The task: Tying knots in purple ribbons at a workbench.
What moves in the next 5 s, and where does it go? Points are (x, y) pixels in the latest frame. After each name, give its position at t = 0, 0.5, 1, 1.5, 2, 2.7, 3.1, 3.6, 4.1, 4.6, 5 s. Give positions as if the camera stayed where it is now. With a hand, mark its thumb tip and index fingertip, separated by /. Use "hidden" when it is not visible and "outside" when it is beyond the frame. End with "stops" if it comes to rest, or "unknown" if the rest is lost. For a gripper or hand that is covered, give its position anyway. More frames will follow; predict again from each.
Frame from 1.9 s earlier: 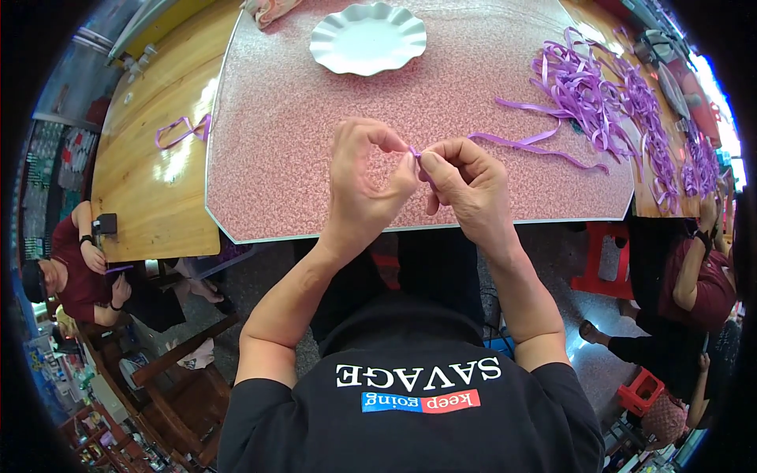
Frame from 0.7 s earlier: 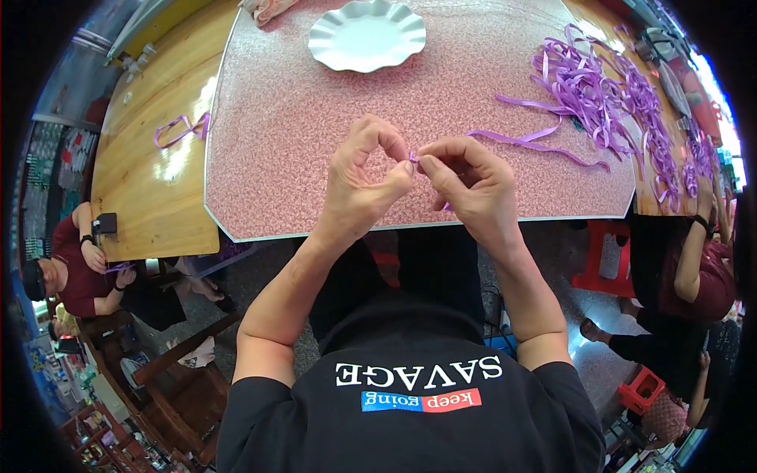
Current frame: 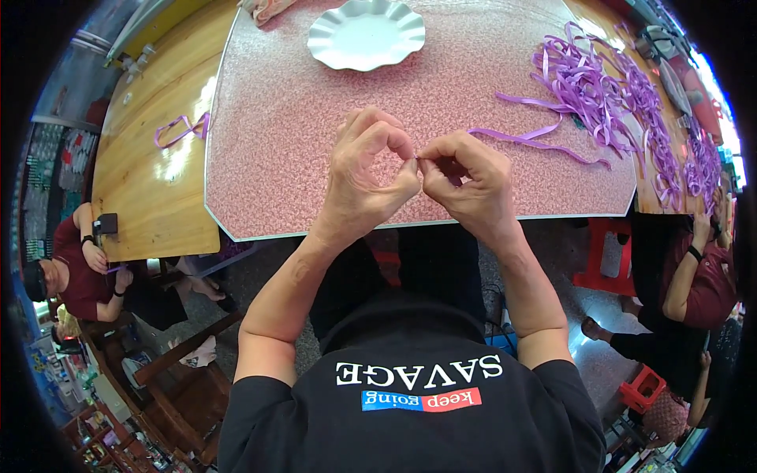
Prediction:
left hand: (407, 165)/(402, 157) (409, 159)/(408, 152) (411, 164)/(404, 156) (407, 162)/(401, 156) (407, 152)/(406, 150) (432, 168)/(433, 154) (426, 162)/(430, 153) (423, 163)/(421, 157) (420, 165)/(417, 156) (419, 167)/(421, 157) (417, 168)/(413, 161)
right hand: (425, 163)/(426, 156) (428, 161)/(431, 158) (426, 164)/(423, 159) (425, 165)/(423, 154) (430, 163)/(432, 151) (448, 164)/(448, 151) (446, 163)/(445, 151) (443, 164)/(443, 152) (440, 165)/(443, 153) (439, 167)/(438, 154) (432, 166)/(436, 152)

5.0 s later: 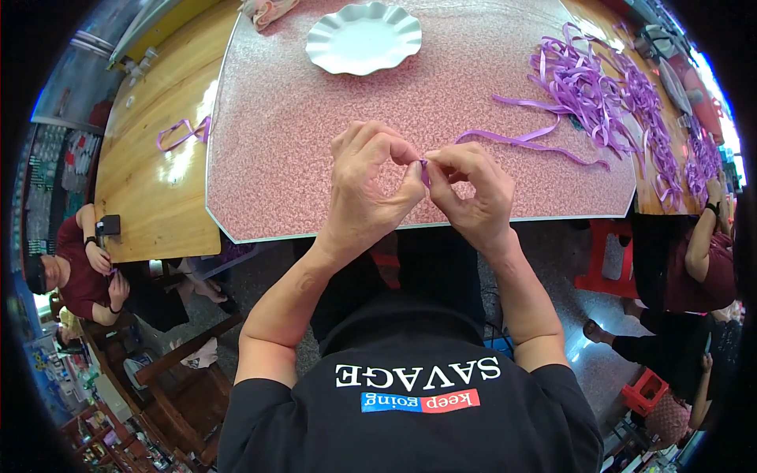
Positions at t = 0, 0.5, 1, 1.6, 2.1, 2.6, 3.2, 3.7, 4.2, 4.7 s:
purple satin ribbon: (475, 132) (479, 132) (475, 133) (481, 133) (465, 134) (461, 136) (422, 162) (433, 178) (417, 189) (425, 162)
left hand: (414, 171)/(409, 164) (417, 170)/(418, 160) (422, 175)/(414, 128) (419, 174)/(422, 162) (349, 206)/(350, 200) (334, 227)/(338, 223) (290, 181)/(280, 184) (403, 186)/(409, 162) (304, 187)/(300, 186) (212, 156)/(216, 161)
right hand: (429, 169)/(432, 155) (439, 162)/(434, 149) (433, 163)/(426, 163) (429, 175)/(431, 169) (381, 210)/(389, 201) (371, 222)/(373, 213) (444, 180)/(436, 154) (416, 180)/(412, 165) (442, 200)/(445, 188) (470, 176)/(473, 168)

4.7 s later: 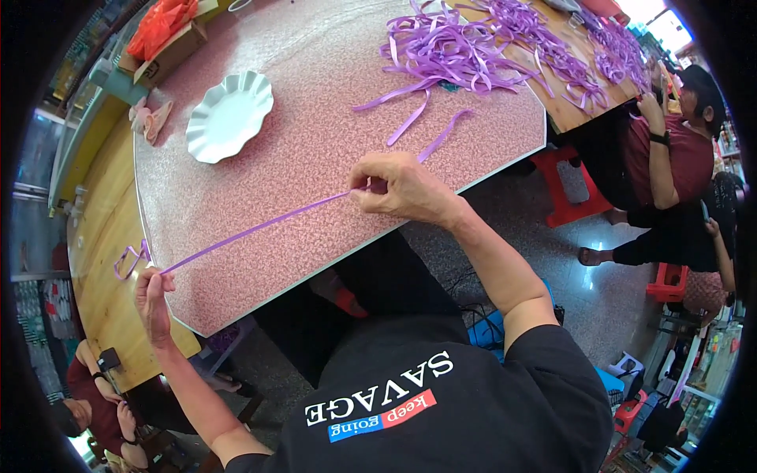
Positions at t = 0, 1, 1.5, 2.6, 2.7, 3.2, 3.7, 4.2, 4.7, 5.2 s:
purple satin ribbon: (319, 202) (327, 179) (316, 186) (311, 224) (293, 230) (268, 240) (268, 238) (269, 236) stops
left hand: (157, 274)/(163, 276) (152, 250)/(132, 243) (408, 130)/(446, 115) (246, 197)/(269, 180) (293, 205)/(307, 187) (293, 210)/(285, 198) (291, 212)/(287, 198) (298, 216)/(295, 199) (297, 211)/(300, 203) (298, 217)/(304, 215)
right hand: (357, 197)/(358, 187) (499, 112)/(494, 97) (514, 143)/(512, 114) (452, 123)/(445, 100) (334, 178)/(319, 167) (305, 199)/(295, 191) (306, 189)/(296, 185) (303, 190)/(294, 190) (305, 201)/(298, 192) (311, 216)/(297, 205)

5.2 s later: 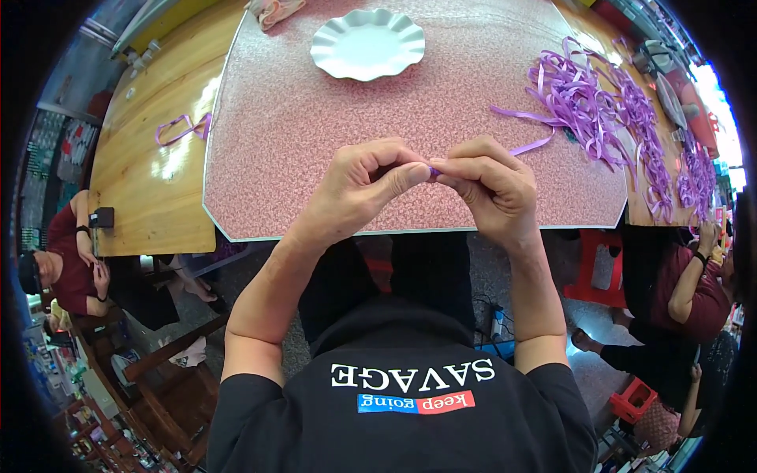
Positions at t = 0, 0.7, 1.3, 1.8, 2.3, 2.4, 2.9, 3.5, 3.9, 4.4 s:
purple satin ribbon: (434, 174) (518, 199) (195, 137) (171, 163) stops
purple satin ribbon: (528, 116) (528, 116) (519, 120) (519, 133) (520, 132) (522, 131) (531, 123) (525, 128) (526, 128) (533, 124)
left hand: (428, 175)/(427, 175) (399, 173)/(401, 168) (180, 117)/(163, 103) (426, 161)/(414, 163) (410, 141)/(407, 159) (417, 129)/(419, 137) (396, 78)/(386, 62) (415, 121)/(418, 141) (422, 127)/(418, 150) (416, 168)/(418, 170)
right hand: (439, 180)/(434, 163) (416, 180)/(408, 160) (518, 117)/(522, 110) (439, 162)/(440, 155) (427, 165)/(425, 152) (429, 161)/(427, 145) (448, 142)/(444, 129) (436, 142)/(433, 127) (440, 146)/(440, 137) (456, 135)/(448, 128)

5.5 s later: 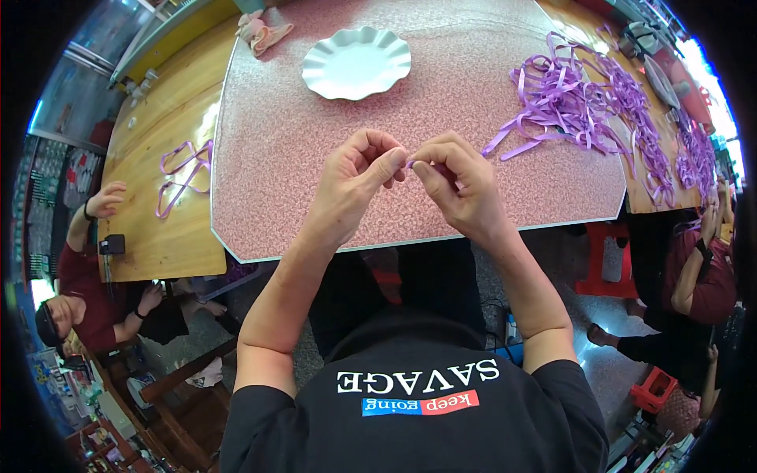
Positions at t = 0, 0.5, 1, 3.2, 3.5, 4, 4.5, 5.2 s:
left hand: (399, 152)/(400, 150) (414, 171)/(405, 151) (412, 157)/(401, 148) (421, 159)/(417, 154) (418, 157)/(414, 153) (421, 148)/(422, 133) (413, 156)/(411, 148) (427, 164)/(427, 163)
right hand: (419, 164)/(416, 162) (422, 167)/(421, 160) (425, 159)/(423, 149) (433, 150)/(429, 156) (434, 147)/(423, 152) (438, 139)/(425, 145) (434, 151)/(429, 144) (446, 166)/(441, 158)

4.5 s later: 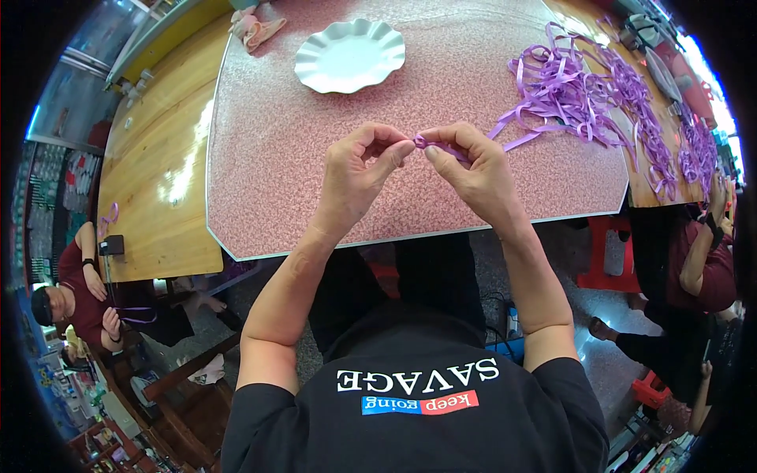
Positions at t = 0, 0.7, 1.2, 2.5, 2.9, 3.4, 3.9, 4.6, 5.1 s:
purple satin ribbon: (498, 127) (498, 126) (494, 131) (491, 133) (488, 136) (490, 133) (482, 138) stops
left hand: (406, 149)/(405, 141) (421, 157)/(422, 156) (421, 160)/(418, 157) (418, 163)/(416, 162) (418, 169)/(416, 164) stops
right hand: (428, 144)/(423, 137) (441, 159)/(436, 151) (434, 164)/(432, 153) (435, 166)/(435, 155) (431, 169)/(432, 162) (434, 165)/(430, 157) (429, 170)/(425, 159) (430, 171)/(426, 166) (430, 173)/(430, 167)

